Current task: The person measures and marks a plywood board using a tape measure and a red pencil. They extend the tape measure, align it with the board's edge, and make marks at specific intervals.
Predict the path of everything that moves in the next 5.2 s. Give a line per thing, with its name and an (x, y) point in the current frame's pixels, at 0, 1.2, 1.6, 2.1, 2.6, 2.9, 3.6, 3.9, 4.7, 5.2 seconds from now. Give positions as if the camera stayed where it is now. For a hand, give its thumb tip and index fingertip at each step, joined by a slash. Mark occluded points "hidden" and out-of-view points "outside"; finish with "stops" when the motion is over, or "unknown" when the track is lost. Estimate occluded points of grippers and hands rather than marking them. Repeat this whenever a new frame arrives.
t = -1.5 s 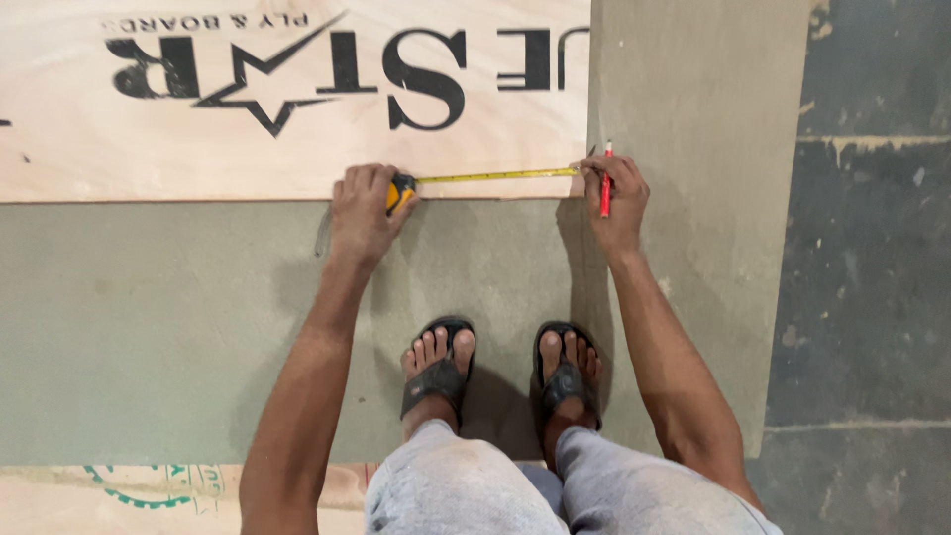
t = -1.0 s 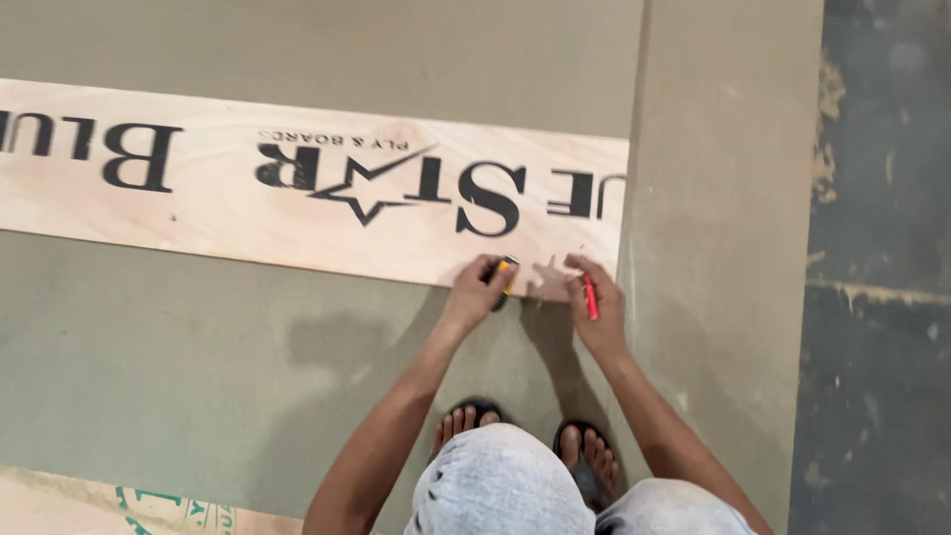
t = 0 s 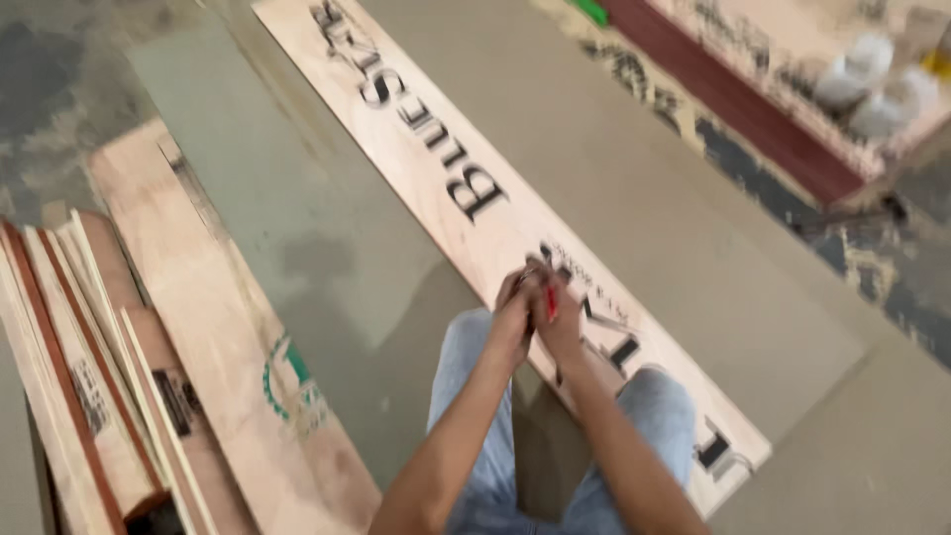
yellow and black tape measure: (533, 272) (520, 18) (519, 20) (511, 2) outside (478, 8) (517, 47) (523, 27) outside (601, 20)
red pencil: (551, 300) (537, 84) (533, 72) (529, 56) (515, 65) (493, 74) (563, 153) (549, 86) (571, 51) (615, 104)
left hand: (534, 285)/(537, 275) (457, 103)/(442, 95) (460, 104)/(444, 97) (458, 110)/(443, 102) (459, 103)/(445, 91) (481, 85)/(484, 89) (441, 25)/(446, 32) (497, 51)/(499, 57) (498, 25)/(496, 33) (538, 62)/(546, 52)
right hand: (537, 293)/(544, 270) (530, 88)/(533, 77) (524, 77)/(529, 68) (519, 59)/(525, 55) (508, 69)/(510, 59) (488, 76)/(492, 67) (551, 149)/(556, 150) (541, 85)/(544, 88) (557, 49)/(564, 51) (601, 101)/(607, 103)

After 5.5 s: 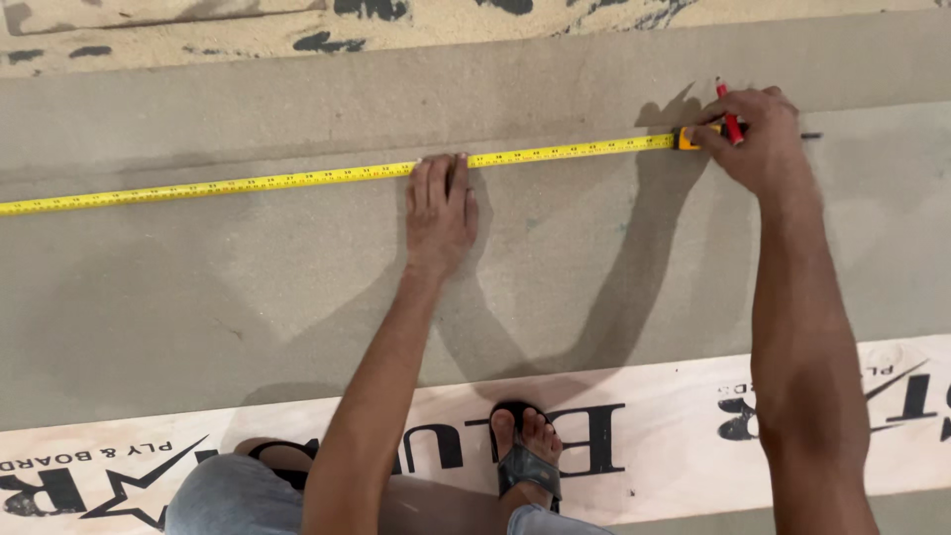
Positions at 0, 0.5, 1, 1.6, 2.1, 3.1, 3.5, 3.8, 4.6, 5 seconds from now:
yellow and black tape measure: (695, 137) (641, 156) stops
red pencil: (728, 114) (570, 128) (613, 140) (583, 133) (558, 137) stops
right hand: (690, 141)/(699, 123) (564, 125)/(548, 114) (577, 135)/(566, 132) (552, 141)/(545, 144) (527, 146)/(530, 147) stops

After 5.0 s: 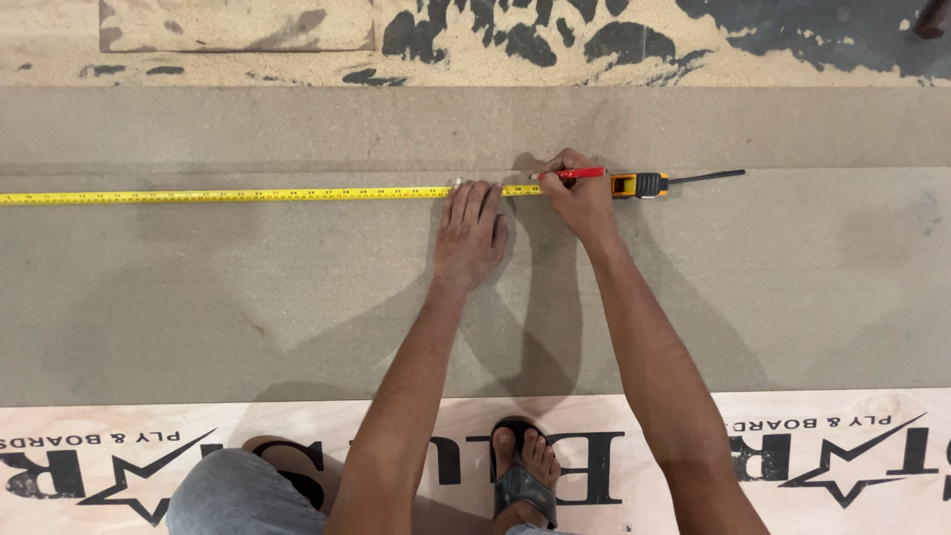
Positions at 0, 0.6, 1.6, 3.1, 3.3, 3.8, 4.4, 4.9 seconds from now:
yellow and black tape measure: (640, 184) (640, 184) (640, 184) (640, 184) (640, 184) (640, 184) (640, 184) (603, 218)
red pencil: (572, 174) (589, 175) (585, 175) (584, 176) (585, 174) (589, 175) (584, 180) (618, 216)
left hand: (502, 222)/(495, 186) (503, 221)/(495, 185) (502, 221)/(495, 186) (503, 222)/(495, 186) (503, 222)/(495, 186) (502, 223)/(496, 188) (502, 223)/(497, 189) (489, 246)/(473, 219)
right hand: (548, 176)/(547, 179) (561, 178)/(561, 182) (557, 179)/(560, 182) (561, 178)/(561, 183) (561, 177)/(560, 181) (564, 175)/(562, 179) (573, 170)/(568, 157) (593, 219)/(611, 201)

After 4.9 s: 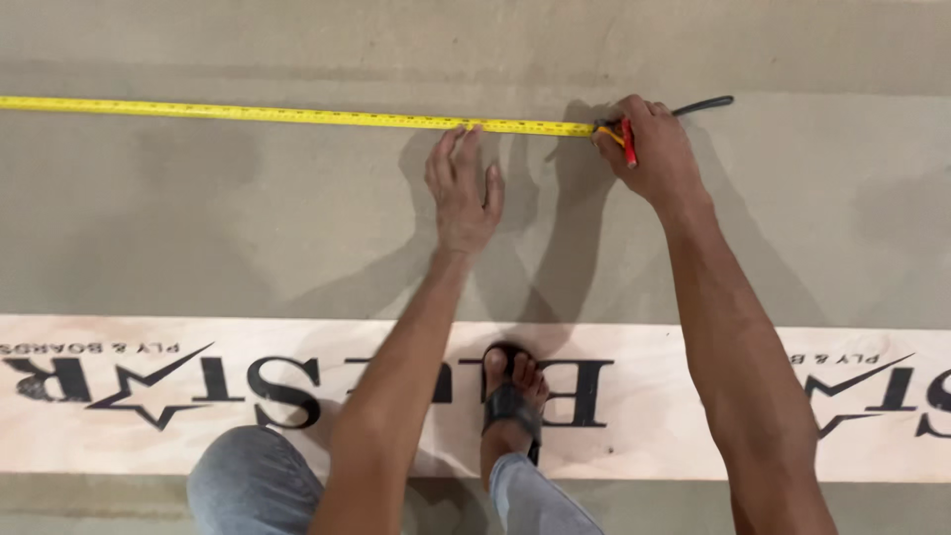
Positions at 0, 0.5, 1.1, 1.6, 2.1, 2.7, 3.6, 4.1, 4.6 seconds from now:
yellow and black tape measure: (612, 132) (554, 400) outside outside outside outside outside outside outside
red pencil: (629, 141) (584, 396) (504, 483) (515, 512) (516, 516) (525, 504) (712, 492) (604, 516) (565, 479)
left hand: (491, 170)/(475, 140) (327, 234)/(355, 232) (266, 414)/(283, 414) (307, 433)/(322, 432) (315, 444)/(331, 447) (325, 439)/(339, 442) (479, 495)/(474, 480) (481, 491)/(478, 477) (491, 489)/(490, 473)
right hand: (601, 144)/(622, 125) (547, 389)/(565, 374) (478, 479)/(476, 460) (493, 513)/(490, 498) (495, 516)/(490, 502) (509, 506)/(503, 493) (691, 487)/(697, 473) (591, 491)/(581, 482) (537, 479)/(530, 470)

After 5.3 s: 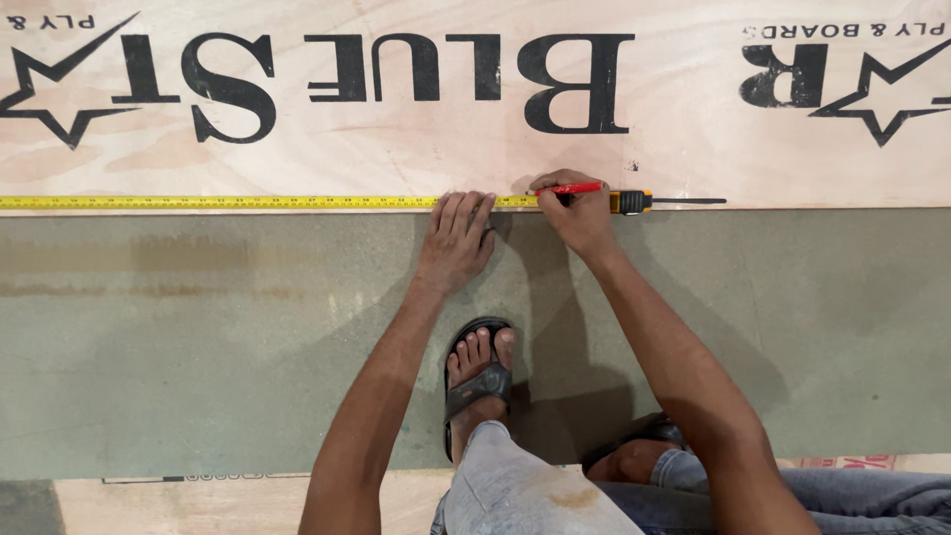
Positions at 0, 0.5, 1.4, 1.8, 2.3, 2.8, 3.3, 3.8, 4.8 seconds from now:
red pencil: (568, 189) (590, 182) (570, 187) (570, 188) (570, 188) (573, 188) (572, 188) (579, 185) (561, 187)

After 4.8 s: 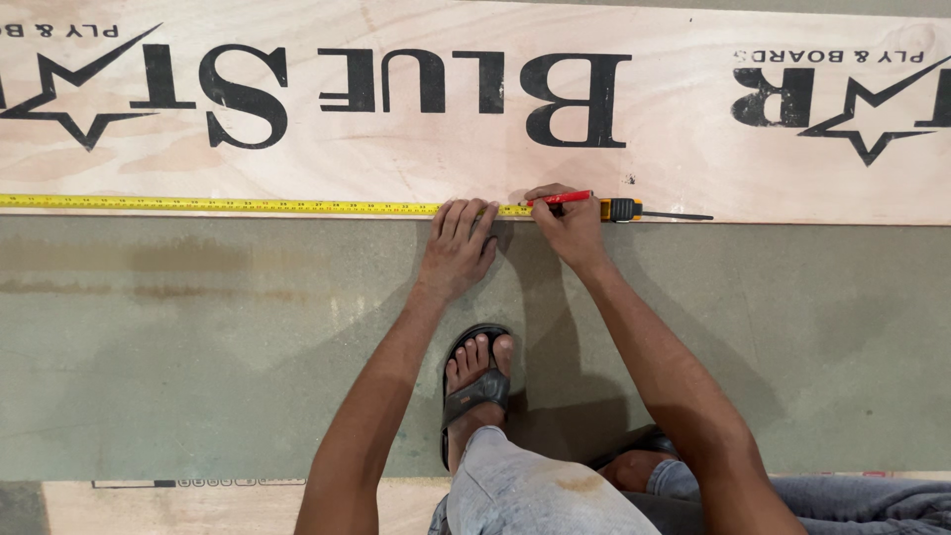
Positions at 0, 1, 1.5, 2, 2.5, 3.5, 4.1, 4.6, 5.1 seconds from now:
yellow and black tape measure: (618, 210) (618, 210) (618, 210) (618, 210) (618, 210) (618, 210) (597, 203) (536, 178) (490, 174)
red pencil: (560, 198) (558, 199) (559, 198) (560, 199) (561, 198) (568, 197) (600, 207) (544, 163) (496, 169)
left hand: (492, 241)/(493, 204) (492, 241)/(493, 205) (492, 241)/(493, 204) (492, 241)/(493, 204) (492, 241)/(492, 203) (492, 241)/(492, 203) (492, 240)/(491, 201) (477, 249)/(451, 217) (413, 207)/(377, 184)
right hand: (538, 202)/(530, 198) (537, 201)/(529, 198) (537, 200)/(530, 197) (537, 199)/(531, 194) (536, 200)/(529, 197) (546, 191)/(536, 177) (574, 206)/(589, 189) (506, 179)/(532, 169) (472, 170)/(477, 161)

